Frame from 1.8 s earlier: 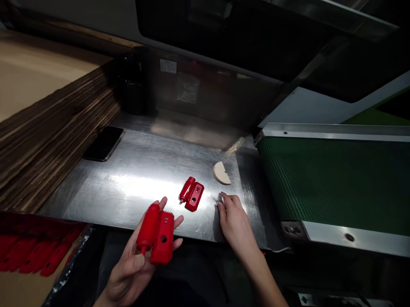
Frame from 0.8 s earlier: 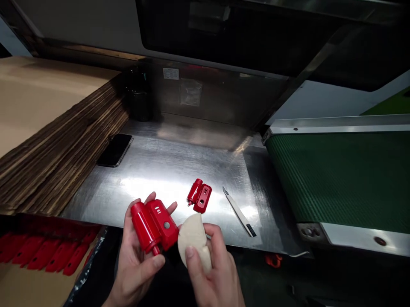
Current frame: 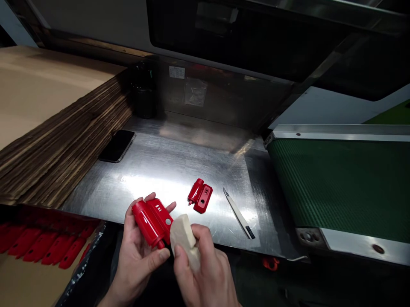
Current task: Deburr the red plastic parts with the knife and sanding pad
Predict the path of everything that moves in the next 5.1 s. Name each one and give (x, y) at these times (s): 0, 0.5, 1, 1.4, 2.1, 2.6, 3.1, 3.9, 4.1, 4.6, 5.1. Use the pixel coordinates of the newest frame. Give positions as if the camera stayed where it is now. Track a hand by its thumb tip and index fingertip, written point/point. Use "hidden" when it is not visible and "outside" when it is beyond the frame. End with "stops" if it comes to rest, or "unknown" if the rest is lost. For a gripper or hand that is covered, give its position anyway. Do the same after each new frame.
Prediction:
red plastic part: (154, 222) (152, 218) (152, 215) (151, 222) (154, 194) (160, 162) stops
beige half-round sanding pad: (184, 240) (184, 228) (183, 222) (212, 210) (200, 212) (206, 216) (200, 223) (210, 230) (210, 231) (211, 234) (214, 232)
left hand: (170, 239)/(145, 198) (165, 234)/(145, 197) (163, 231)/(144, 195) (138, 235)/(147, 198) (150, 210)/(151, 173) (187, 199)/(190, 190) (195, 216)/(198, 214) (192, 222)/(199, 223) (189, 223)/(199, 224) (191, 225)/(197, 233) (196, 225)/(201, 233)
right hand: (183, 238)/(182, 231) (182, 234)/(181, 227) (177, 236)/(174, 227) (205, 205)/(199, 204) (198, 207)/(191, 202) (204, 216)/(198, 209) (195, 225)/(192, 223) (204, 233)/(203, 233) (206, 234)/(205, 234) (207, 237)/(206, 238) (210, 232)/(207, 233)

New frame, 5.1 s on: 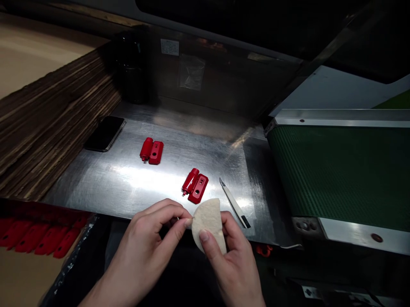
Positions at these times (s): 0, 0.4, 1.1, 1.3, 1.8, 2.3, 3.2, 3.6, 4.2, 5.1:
white-handled knife: (234, 203) (234, 203) (234, 203) (234, 203) (234, 203) (234, 203) (234, 203) (234, 203) (234, 203) (276, 273)
beige half-round sanding pad: (208, 225) (206, 227) (204, 233) (207, 234) (208, 232) (205, 234) (203, 234) (203, 233) (199, 226) (262, 256)
left hand: (187, 218)/(193, 227) (185, 218)/(190, 226) (187, 221)/(188, 236) (190, 223)/(191, 237) (193, 221)/(194, 228) (195, 222)/(189, 225) (194, 225)/(184, 228) (203, 238)/(190, 226) (207, 224)/(205, 210) (273, 262)/(274, 261)
right hand: (203, 226)/(200, 225) (199, 230)/(199, 230) (198, 231)/(196, 229) (202, 232)/(196, 222) (202, 231)/(197, 223) (198, 233)/(193, 228) (195, 235)/(191, 232) (204, 232)/(194, 215) (222, 207)/(220, 222) (267, 271)/(247, 266)

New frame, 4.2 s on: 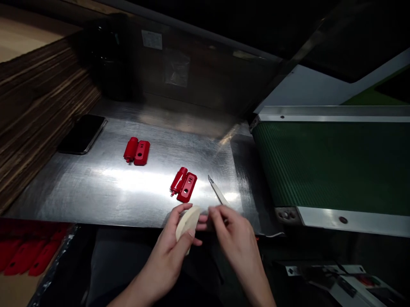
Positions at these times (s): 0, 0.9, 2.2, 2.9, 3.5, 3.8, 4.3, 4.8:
white-handled knife: (221, 198) (259, 262) (277, 273) (271, 272) stops
beige half-round sanding pad: (188, 226) (249, 247) (258, 255) (253, 251) (251, 249) (251, 250) stops
left hand: (195, 223)/(193, 209) (258, 252)/(259, 251) (265, 263)/(267, 256) (257, 257)/(262, 256) (256, 255)/(260, 247) (253, 256)/(259, 252) (253, 256)/(256, 256) (252, 256)/(255, 254)
right hand: (210, 204)/(209, 219) (253, 261)/(235, 259) (268, 270)/(257, 289) (264, 269)/(251, 289) (262, 267)/(251, 288) (261, 268)/(253, 292) (261, 267)/(250, 290) (261, 269)/(251, 290)

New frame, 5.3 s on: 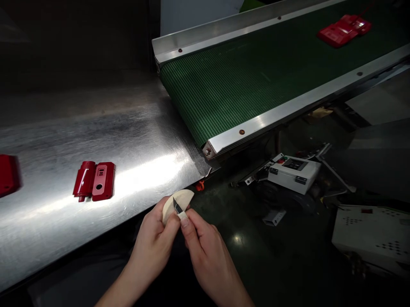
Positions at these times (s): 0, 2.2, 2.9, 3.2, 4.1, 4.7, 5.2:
white-handled knife: (183, 216) (195, 207) (196, 200) (195, 201) (255, 216) (245, 220) (219, 217)
beige half-round sanding pad: (176, 205) (170, 201) (175, 197) (176, 199) (165, 216) (167, 230) (151, 228)
left hand: (178, 208)/(185, 203) (175, 203)/(178, 192) (172, 211)/(175, 182) (173, 213)/(174, 182) (168, 202)/(175, 201) (170, 205)/(181, 217) (136, 199)/(165, 202)
right hand: (181, 217)/(180, 237) (186, 210)/(182, 217) (183, 199)/(181, 211) (183, 200)/(183, 212) (244, 215)/(243, 224) (239, 224)/(236, 219) (205, 221)/(204, 213)

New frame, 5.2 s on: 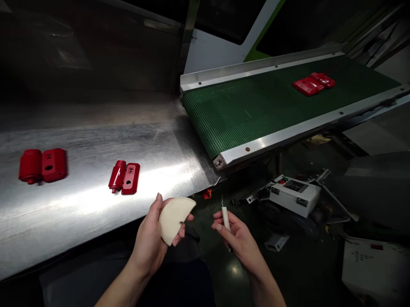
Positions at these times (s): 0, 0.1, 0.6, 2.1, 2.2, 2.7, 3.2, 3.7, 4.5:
red plastic part: (124, 177) (124, 177) (124, 177) (124, 177) (124, 177) (126, 176) (118, 199) (116, 207) (104, 235)
white-handled knife: (226, 221) (216, 213) (191, 179) (180, 163) (180, 163) (180, 163) (180, 163) (180, 163) (161, 175)
beige half-round sanding pad: (175, 217) (160, 212) (124, 201) (158, 207) (163, 185) (160, 167) (141, 178) (140, 169) (139, 171)
left hand: (166, 191)/(184, 200) (154, 191)/(172, 195) (121, 194)/(135, 187) (122, 207)/(129, 190) (113, 197)/(105, 173) (123, 191)/(112, 148) (115, 238)/(101, 169) (128, 229)/(91, 172) (116, 265)/(85, 197)
right hand: (215, 221)/(212, 216) (206, 216)/(203, 210) (178, 180)/(180, 180) (157, 208)/(146, 204) (156, 193)/(151, 188) (144, 169)/(147, 171) (126, 185)/(129, 195) (148, 167)/(151, 157) (148, 160)/(152, 171)

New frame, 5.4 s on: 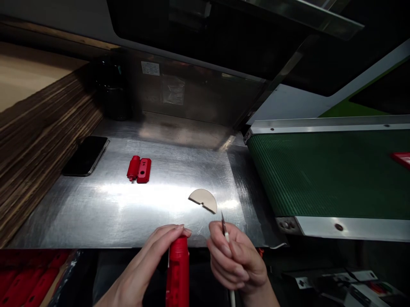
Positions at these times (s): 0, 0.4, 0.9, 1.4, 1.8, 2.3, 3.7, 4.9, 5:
red plastic part: (178, 268) (177, 274) (180, 278) (180, 279) (179, 281) (182, 290) (182, 257) (149, 222) (151, 219)
white-handled knife: (229, 252) (208, 242) (194, 255) (192, 255) (192, 256) (196, 264) (227, 199) (234, 212) (234, 212)
beige half-round sanding pad: (204, 200) (204, 200) (204, 200) (204, 200) (204, 200) (204, 200) (204, 200) (206, 200) (197, 219)
right hand: (228, 242)/(224, 251) (200, 241)/(198, 258) (198, 256)/(205, 274) (194, 255)/(202, 274) (195, 257)/(199, 271) (201, 263)/(198, 273) (223, 198)/(223, 189) (209, 197)/(206, 199) (200, 213)/(199, 216)

